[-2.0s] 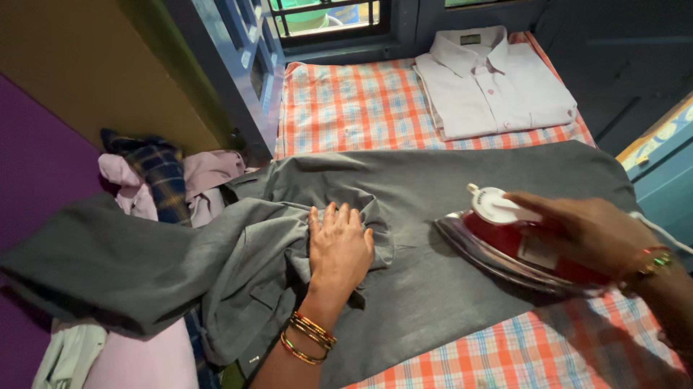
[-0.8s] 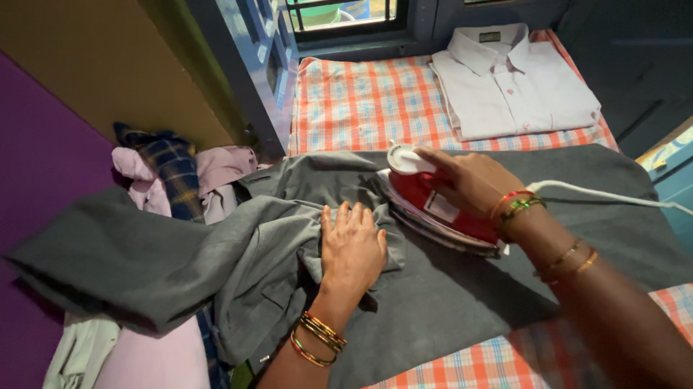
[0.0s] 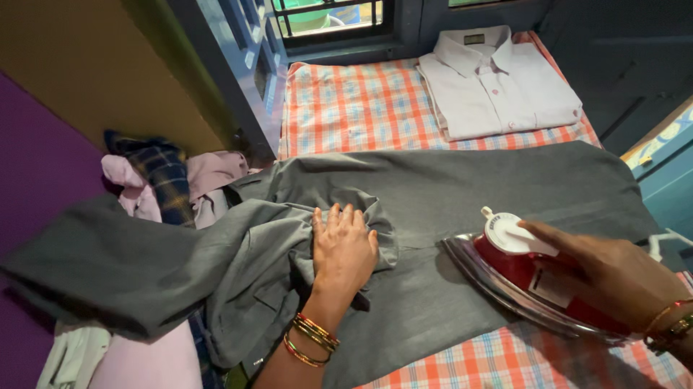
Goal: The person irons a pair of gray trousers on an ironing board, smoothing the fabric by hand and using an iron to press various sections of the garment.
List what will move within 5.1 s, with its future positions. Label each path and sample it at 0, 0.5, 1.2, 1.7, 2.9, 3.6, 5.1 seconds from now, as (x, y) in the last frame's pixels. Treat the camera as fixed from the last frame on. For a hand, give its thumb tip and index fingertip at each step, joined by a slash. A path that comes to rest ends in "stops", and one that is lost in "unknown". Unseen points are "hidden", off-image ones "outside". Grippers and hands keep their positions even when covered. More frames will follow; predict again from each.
red and white iron: (536, 281) (476, 207) (465, 198) (516, 243) (489, 192) (548, 254) (450, 290)
right hand: (546, 277)/(528, 219) (483, 191)/(473, 153) (469, 182)/(460, 142) (533, 238)/(522, 189) (497, 174)/(487, 137) (562, 245)/(540, 199) (466, 295)/(416, 269)

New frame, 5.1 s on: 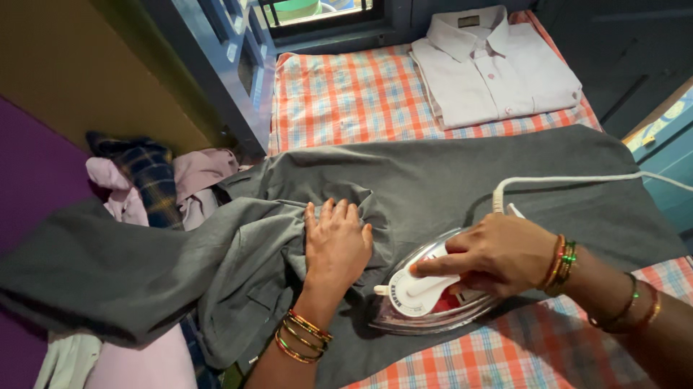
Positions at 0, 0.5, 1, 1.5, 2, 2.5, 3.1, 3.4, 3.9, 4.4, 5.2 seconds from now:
red and white iron: (446, 285) (521, 280) (522, 248) (450, 185) (455, 193) (523, 251) (496, 218) (469, 188) (483, 198) (548, 264) (461, 186)
right hand: (463, 289)/(412, 265) (553, 292)/(502, 239) (525, 249)/(516, 189) (459, 176)/(447, 133) (462, 182)/(447, 140) (540, 249)/(521, 197) (500, 202)/(493, 160) (468, 168)/(467, 129) (488, 191)/(478, 146) (551, 260)/(542, 208) (467, 174)/(456, 133)

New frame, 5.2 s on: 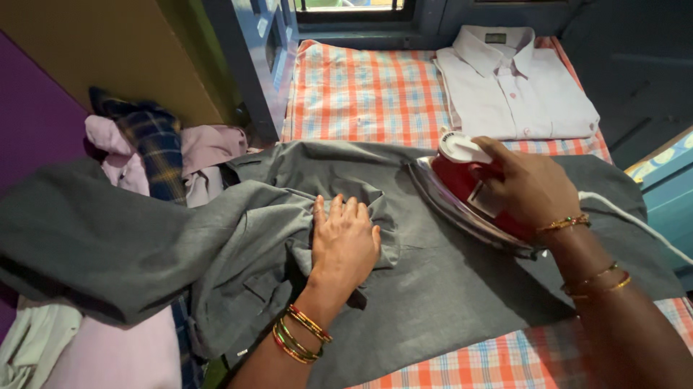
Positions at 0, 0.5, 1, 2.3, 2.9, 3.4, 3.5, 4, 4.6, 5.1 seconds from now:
red and white iron: (476, 194) (493, 226) (548, 304) (457, 219) (526, 280) (481, 269) (483, 269) (538, 273) (521, 281) (440, 300)
right hand: (485, 183)/(479, 140) (495, 221)/(495, 173) (570, 309)/(550, 244) (462, 210)/(450, 164) (542, 285)/(512, 227) (497, 256)/(468, 215) (499, 257)/(470, 215) (570, 279)/(542, 224) (538, 284)/(533, 248) (450, 300)/(439, 276)

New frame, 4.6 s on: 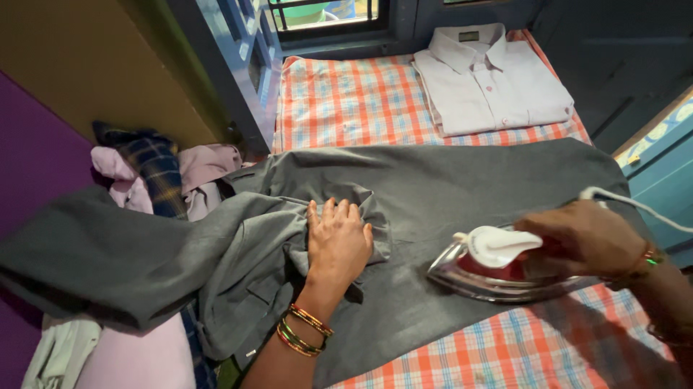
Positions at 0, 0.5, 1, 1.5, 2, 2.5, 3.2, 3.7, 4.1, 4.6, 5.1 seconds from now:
red and white iron: (509, 267) (431, 292) (485, 272) (529, 250) (450, 187) (434, 183) (543, 218) (532, 206) (520, 182) (536, 195) (538, 198)
left hand: (368, 226)/(353, 213) (369, 225)/(353, 210) (370, 225)/(354, 211) (368, 225)/(352, 209) (369, 226)/(353, 211) (369, 226)/(352, 212) (373, 222)/(356, 190) (510, 333)/(512, 298) (525, 316)/(535, 284) stops
right hand: (525, 268)/(517, 234) (441, 291)/(428, 269) (499, 264)/(492, 246) (538, 249)/(547, 225) (458, 169)/(467, 158) (436, 169)/(440, 144) (560, 194)/(575, 193) (541, 177)/(561, 170) (526, 158)/(540, 146) (549, 178)/(559, 153) (543, 176)/(565, 175)

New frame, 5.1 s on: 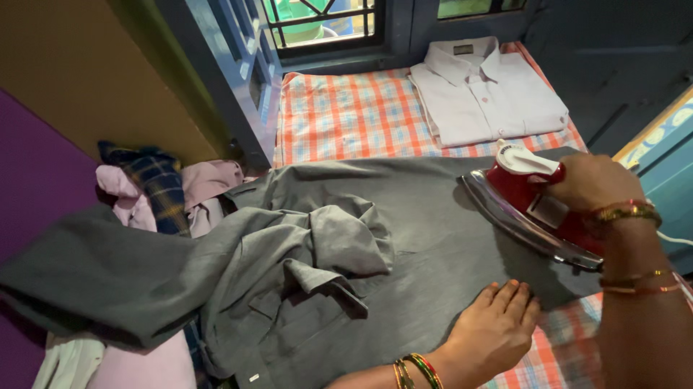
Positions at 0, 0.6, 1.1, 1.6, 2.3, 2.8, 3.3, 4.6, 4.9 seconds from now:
red and white iron: (536, 205) (538, 203) (543, 169) (602, 161) (600, 161) (583, 159) (566, 158) (497, 189) (504, 191)
left hand: (525, 327)/(531, 295) (522, 323)/(525, 292) (514, 319)/(513, 294) (501, 330)/(501, 323) (515, 346)/(506, 339) (389, 339)/(387, 329) (386, 355)/(385, 352) (349, 183)/(349, 152) (368, 170)/(361, 161)
right hand: (540, 184)/(562, 182) (546, 189)/(548, 161) (566, 145)/(585, 131) (609, 142)/(621, 128) (615, 135)/(618, 126) (618, 138)/(631, 120) (596, 135)/(613, 115) (518, 168)/(506, 150) (517, 172)/(505, 158)

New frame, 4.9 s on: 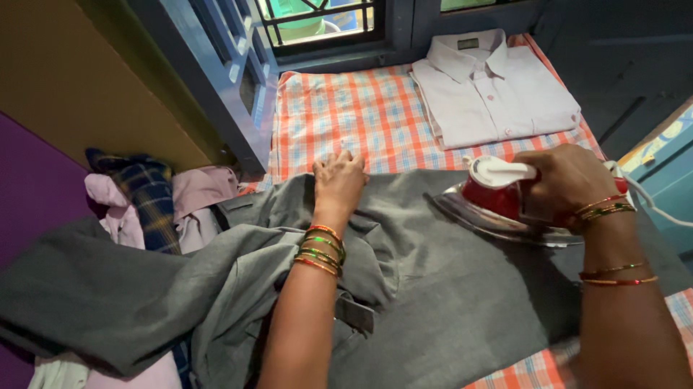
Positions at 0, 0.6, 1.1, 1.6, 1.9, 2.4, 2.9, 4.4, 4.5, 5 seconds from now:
red and white iron: (511, 201) (508, 199) (468, 187) (439, 188) (458, 184) (495, 188) (520, 193) (614, 196) (621, 201) (641, 241)
left hand: (367, 178)/(360, 168) (366, 169)/(358, 168) (362, 170)/(355, 167) (361, 170)/(354, 167) (360, 169)/(356, 168) (359, 171)/(354, 168) (389, 181)/(371, 160) (481, 285)/(457, 229) stops
right hand: (525, 181)/(512, 166) (527, 181)/(513, 166) (478, 167)/(466, 152) (448, 166)/(434, 151) (460, 169)/(460, 154) (498, 167)/(498, 152) (530, 166)/(537, 155) (630, 172)/(646, 160) (637, 182)/(647, 163) (662, 226)/(651, 213)

